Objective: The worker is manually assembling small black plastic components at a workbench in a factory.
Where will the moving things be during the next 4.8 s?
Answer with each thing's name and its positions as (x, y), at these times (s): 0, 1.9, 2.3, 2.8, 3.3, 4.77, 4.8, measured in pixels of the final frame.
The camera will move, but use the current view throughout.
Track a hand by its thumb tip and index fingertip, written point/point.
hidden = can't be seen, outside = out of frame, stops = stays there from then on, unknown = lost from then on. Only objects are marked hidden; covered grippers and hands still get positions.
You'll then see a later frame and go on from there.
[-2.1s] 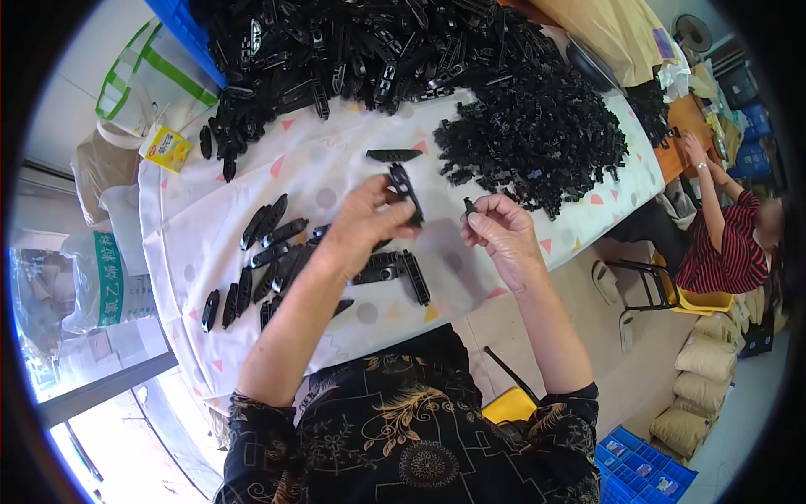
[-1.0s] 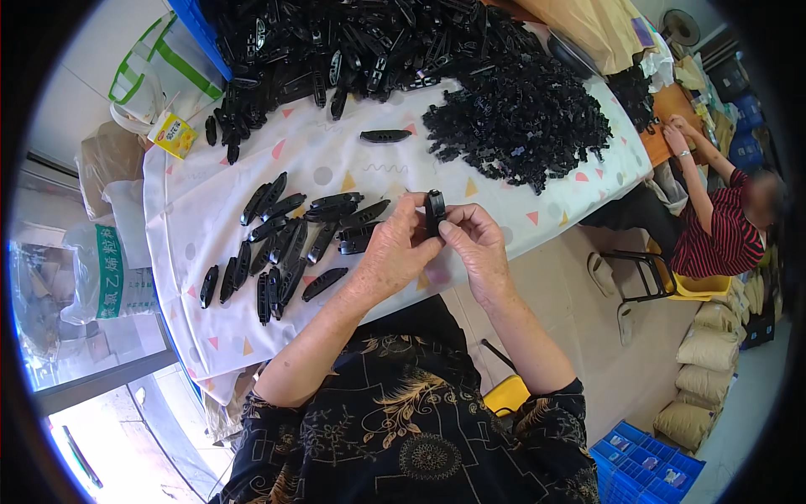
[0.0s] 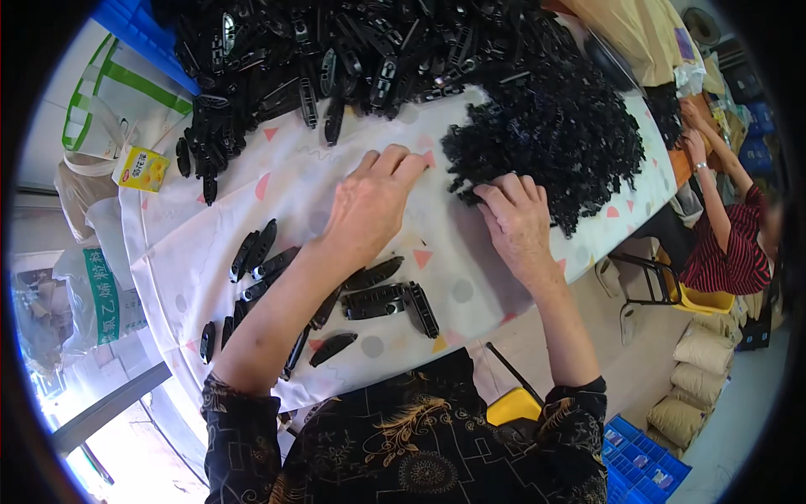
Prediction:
black oblong plastic shell: hidden (481, 232) (470, 251) (469, 258) (455, 256) hidden hidden
small black plastic clip: hidden (496, 218) (483, 245) hidden hidden hidden hidden
left hand: (401, 189)/(420, 166) (483, 232)/(483, 207) (466, 251)/(477, 222) (464, 258)/(473, 230) (466, 275)/(454, 231) (324, 125)/(318, 106) (320, 124)/(314, 105)
right hand: (489, 208)/(486, 194) (502, 227)/(506, 218) (491, 251)/(489, 249) (487, 259)/(482, 252) (471, 263)/(469, 260) (474, 199)/(478, 192) (482, 199)/(484, 193)

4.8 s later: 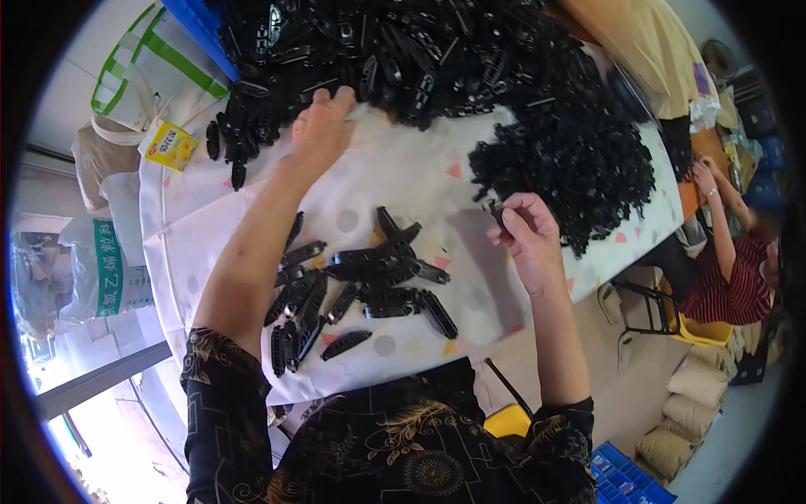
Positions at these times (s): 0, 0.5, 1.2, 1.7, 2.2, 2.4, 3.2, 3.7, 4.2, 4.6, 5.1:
black oblong plastic shell: hidden (470, 252) (499, 314) (489, 299) (472, 266) (466, 251) (471, 247) (467, 245) (480, 253) (409, 221) (409, 221)
small black plastic clip: (496, 210) (510, 253) hidden hidden hidden hidden hidden hidden hidden hidden hidden
left hand: (354, 125)/(349, 106) (455, 248)/(456, 225) (486, 303)/(501, 284) (479, 314)/(487, 284) (471, 291)/(466, 232) (465, 279)/(457, 216) (472, 276)/(471, 214) (469, 272)/(464, 215) (474, 274)/(490, 224) (420, 279)/(428, 252) (423, 104)/(406, 84)
right hand: (503, 213)/(505, 207) (519, 262)/(517, 251) (517, 326)/(516, 322) (499, 313)/(506, 298) (477, 274)/(480, 252) (474, 267)/(478, 257) (481, 260)/(484, 260) (475, 258)/(477, 237) (482, 261)/(484, 236) (549, 239)/(552, 229) (537, 231)/(540, 227)

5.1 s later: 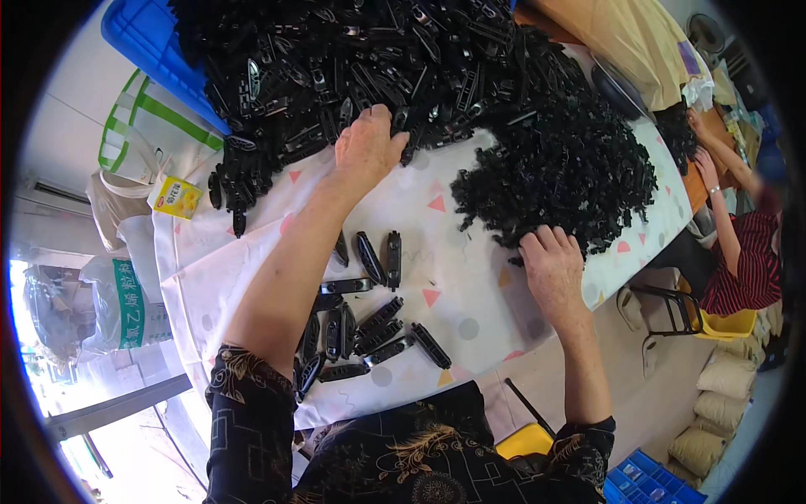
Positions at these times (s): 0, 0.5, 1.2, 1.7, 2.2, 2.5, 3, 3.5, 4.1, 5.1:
black oblong plastic shell: hidden (414, 186) (476, 302) (483, 319) (487, 323) (476, 320) (412, 287) stops
black oblong plastic shell: hidden hidden hidden hidden hidden hidden hidden (428, 137) (470, 292) (485, 310)
small black plastic clip: hidden (522, 264) (522, 264) (522, 264) (522, 264) (522, 264) (521, 263) (528, 265) (519, 308) hidden
left hand: (404, 139)/(386, 121) (425, 214)/(410, 201) (480, 336)/(468, 290) (484, 345)/(475, 297) (484, 349)/(489, 296) (470, 339)/(482, 296) (448, 214)/(450, 189) (428, 149)/(421, 120) (467, 309)/(478, 283) (482, 331)/(488, 295)
right hand: (531, 251)/(534, 248) (532, 240)/(537, 239) (498, 329)/(500, 324) (494, 334)/(496, 327) (482, 339)/(485, 314) (477, 329)/(480, 311) (529, 272)/(533, 263) (537, 267)/(536, 263) (520, 314)/(519, 309) (500, 329)/(499, 321)

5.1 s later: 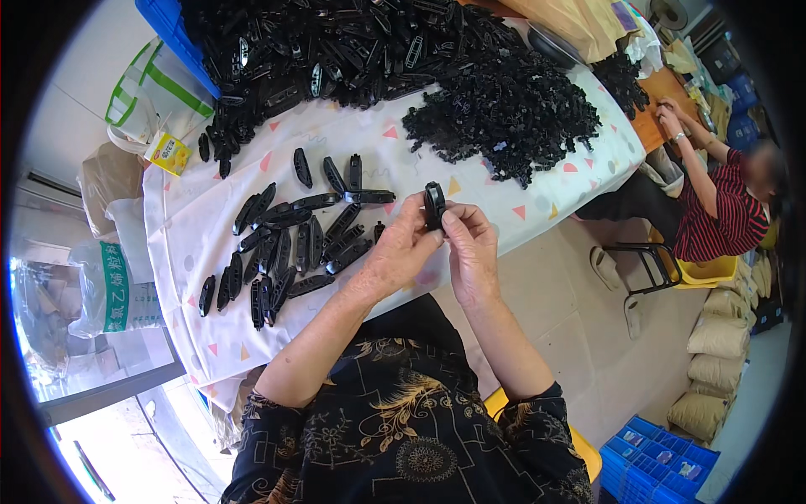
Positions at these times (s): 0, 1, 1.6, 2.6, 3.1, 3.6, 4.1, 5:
black oblong plastic shell: (433, 207) (435, 227) (429, 172) stops
black oblong plastic shell: hidden hidden hidden (410, 201) (423, 227) (423, 230) (424, 223) hidden
left hand: (435, 231)/(437, 199) (429, 238)/(434, 214) (382, 100)/(366, 91) (419, 216)/(409, 200) (419, 243)/(424, 212) (419, 248)/(426, 216) (424, 246)/(423, 204) (386, 154)/(383, 144)
right hand: (448, 218)/(447, 213) (477, 193)/(479, 182) (486, 167)/(484, 160) (440, 211)/(442, 205) (438, 239)/(438, 232) (435, 237)/(436, 217) (425, 229)/(422, 213) (455, 171)/(455, 160)

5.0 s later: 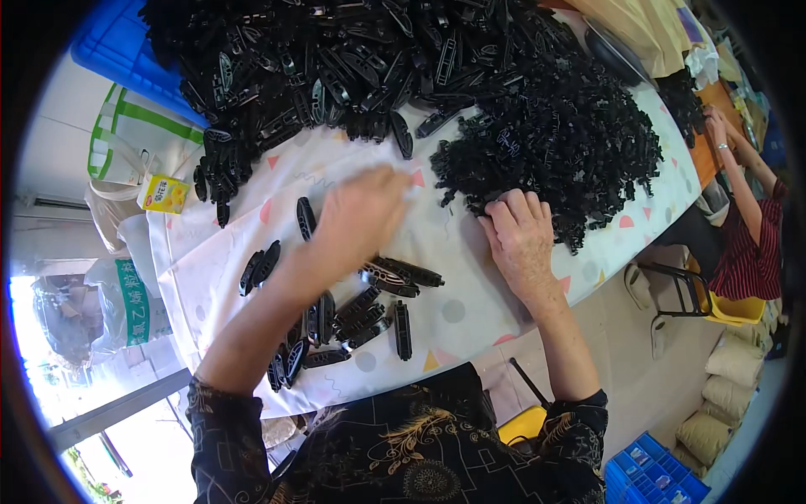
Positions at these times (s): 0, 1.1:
black oblong plastic shell: (401, 134) (453, 278)
left hand: (408, 205)/(404, 191) (459, 299)/(451, 246)
right hand: (493, 221)/(495, 211) (480, 283)/(480, 274)

